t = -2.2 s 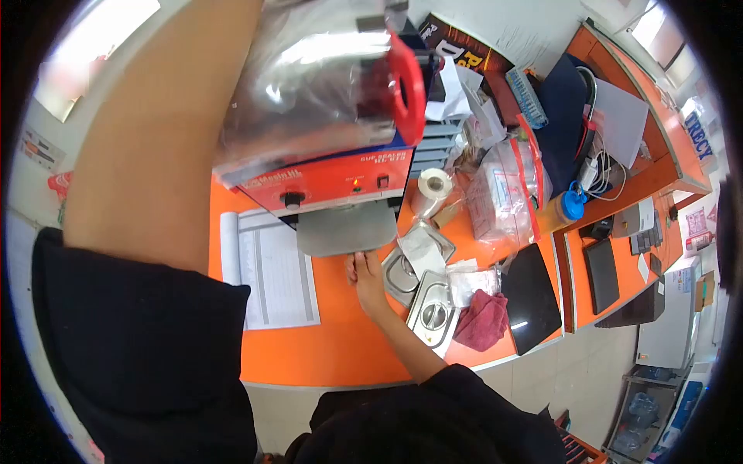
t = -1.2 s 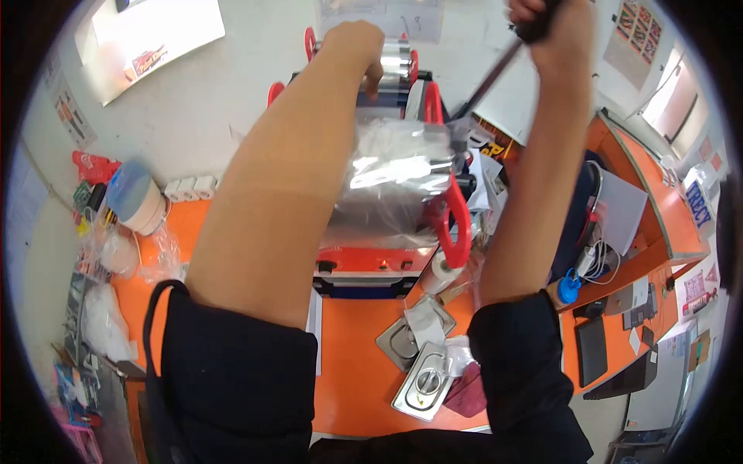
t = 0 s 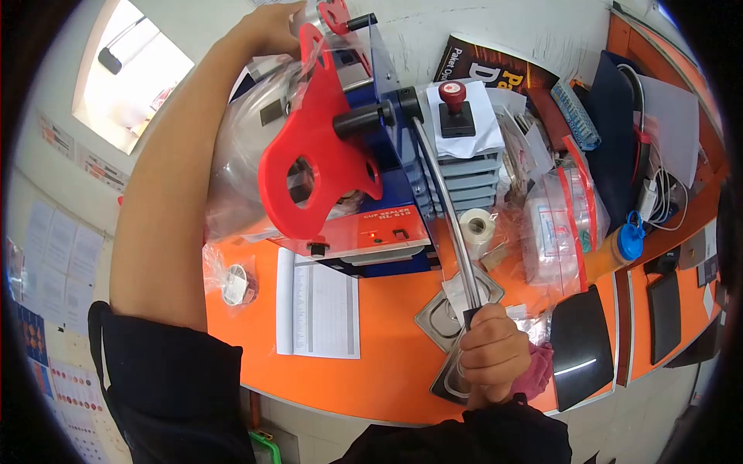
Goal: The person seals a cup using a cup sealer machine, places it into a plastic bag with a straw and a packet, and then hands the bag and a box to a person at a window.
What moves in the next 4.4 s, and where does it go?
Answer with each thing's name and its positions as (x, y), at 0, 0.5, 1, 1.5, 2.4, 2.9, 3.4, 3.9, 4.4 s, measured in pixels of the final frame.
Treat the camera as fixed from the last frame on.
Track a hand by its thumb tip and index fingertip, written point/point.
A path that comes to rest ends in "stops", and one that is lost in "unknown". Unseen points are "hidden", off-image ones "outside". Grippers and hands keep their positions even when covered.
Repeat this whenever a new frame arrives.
metal sealer lever with black grip: (455, 232) (457, 229) (460, 228) (389, 23) (447, 233) (447, 232) (459, 219) (246, 10) (342, 9)
left hand: (300, 51)/(308, 10) (295, 36)/(309, 2) (299, 44)/(304, 2) (302, 60)/(299, 18) (308, 41)/(306, 6) (308, 43)/(307, 4) (303, 56)/(301, 16) (303, 57)/(297, 29) (299, 66)/(291, 42)

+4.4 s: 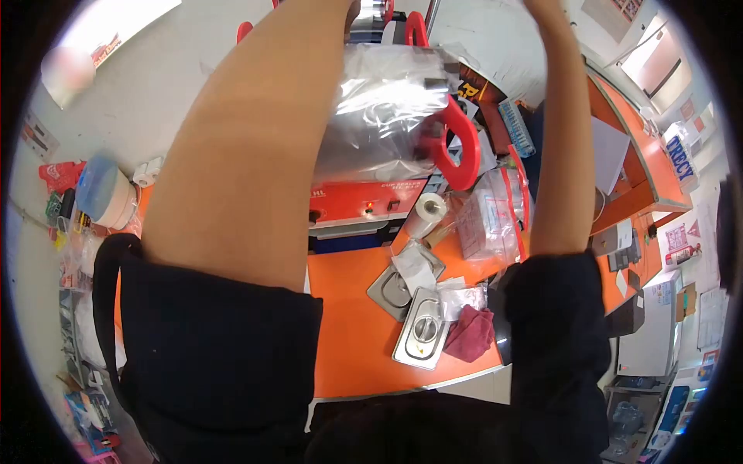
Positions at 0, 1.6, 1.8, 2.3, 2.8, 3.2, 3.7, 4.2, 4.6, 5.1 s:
metal sealer lever with black grip: (432, 14) hidden hidden hidden (445, 38) hidden hidden hidden hidden hidden
grey sliding sealer tray: (348, 231) hidden (352, 282) (360, 297) (353, 264) (349, 285) (349, 285) (349, 285) hidden hidden
clear cup of yellow iced drink: hidden hidden (351, 255) (364, 262) (369, 332) (272, 432) outside outside (110, 427) (111, 422)

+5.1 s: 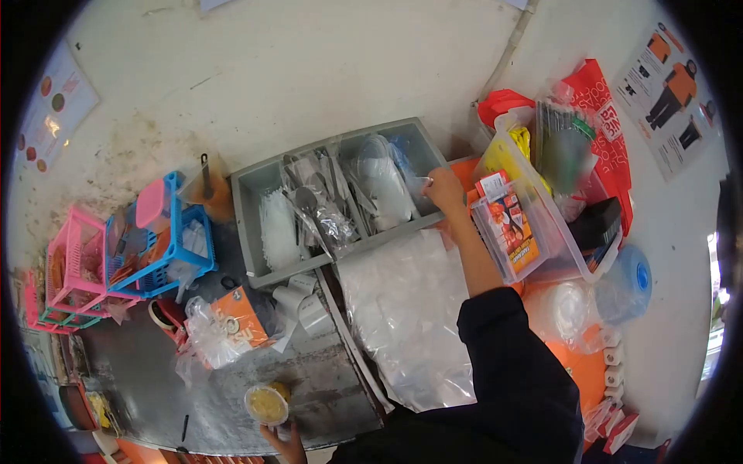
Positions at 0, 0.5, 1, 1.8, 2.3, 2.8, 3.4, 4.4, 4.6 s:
stack of folded plastic bags: (409, 168) (418, 188) (434, 178) (436, 182) (426, 177) stops
small clear plastic bag: hidden hidden hidden hidden (449, 175) (437, 443) outside (324, 450) (321, 461)
left hand: (295, 421)/(268, 415) (409, 226)/(395, 207) (415, 208)/(409, 180) (441, 222)/(427, 172) (435, 208)/(433, 194) (436, 461)/(457, 413) outside (325, 463)/(329, 456) (327, 461)/(326, 456)
right hand: (426, 186)/(433, 186) (420, 166)/(424, 170) (438, 178)/(455, 169) (444, 217)/(444, 210) (472, 164)/(465, 159) (440, 439)/(449, 415) (377, 455)/(392, 451) outside outside

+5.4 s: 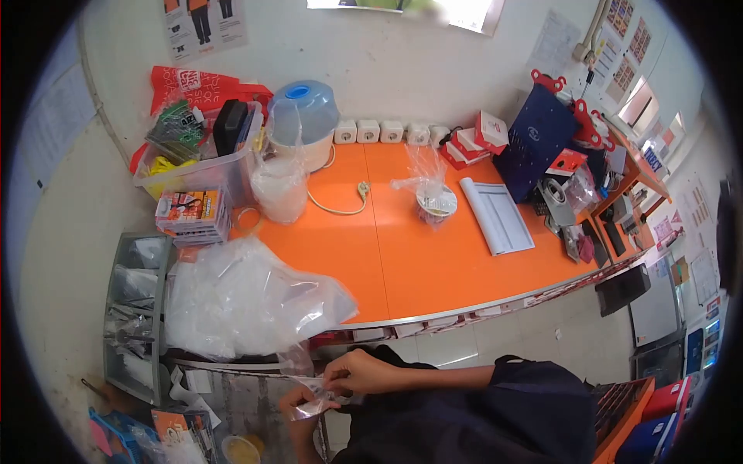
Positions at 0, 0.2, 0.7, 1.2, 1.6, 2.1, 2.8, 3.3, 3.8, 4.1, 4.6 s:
small clear plastic bag: (304, 383) (312, 361) (393, 244) (383, 241) (379, 253) (419, 228) (419, 226) (419, 231) (418, 230) (417, 228) (422, 224)
left hand: (336, 404)/(310, 404) (329, 384)/(309, 390) (386, 259)/(392, 255) (388, 251)/(377, 255) (379, 259)/(373, 261) (432, 238)/(417, 217) (434, 226)/(429, 211) (435, 230)/(429, 214) (437, 234)/(427, 210) (439, 233)/(427, 208) (433, 232)/(421, 214)
right hand: (334, 386)/(328, 384) (344, 350)/(339, 351) (415, 247)/(410, 246) (444, 202)/(453, 184) (435, 207)/(441, 192) (442, 194)/(445, 200) (438, 198)/(434, 210) (433, 206)/(434, 210) (435, 205)/(433, 211) (436, 206)/(436, 212) (440, 210)/(445, 213)

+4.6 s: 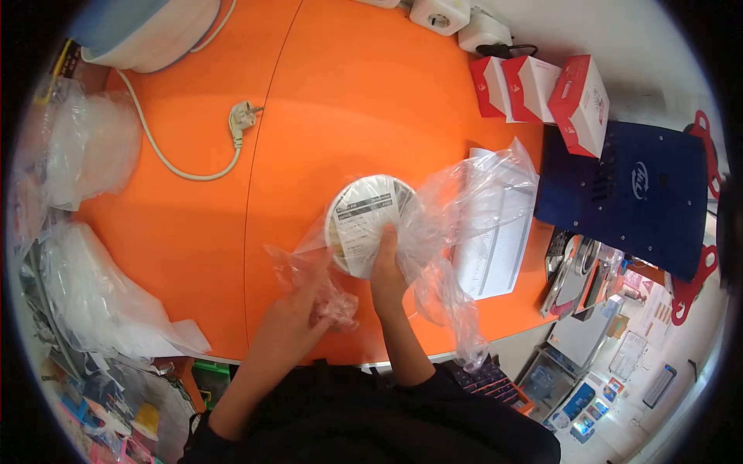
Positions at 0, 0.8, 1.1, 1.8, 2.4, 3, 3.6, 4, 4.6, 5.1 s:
small clear plastic bag: (319, 290) (255, 417) outside outside outside (291, 455) (225, 379) (240, 381) (210, 337) (172, 411)
bagged food bowl with receipt: (371, 225) (379, 256) (379, 256) (379, 256) (379, 256) (379, 256) (375, 242) hidden hidden hidden
left hand: (335, 316)/(330, 258) (251, 418)/(242, 422) outside (261, 463)/outside outside outside/(235, 462) (222, 377)/(214, 357) (233, 388)/(226, 364) (206, 360)/(205, 345) (158, 417)/(137, 412)
right hand: (391, 227)/(405, 218) (274, 428)/(275, 422) outside outside outside (340, 430)/(355, 438) (397, 248)/(413, 243) unknown

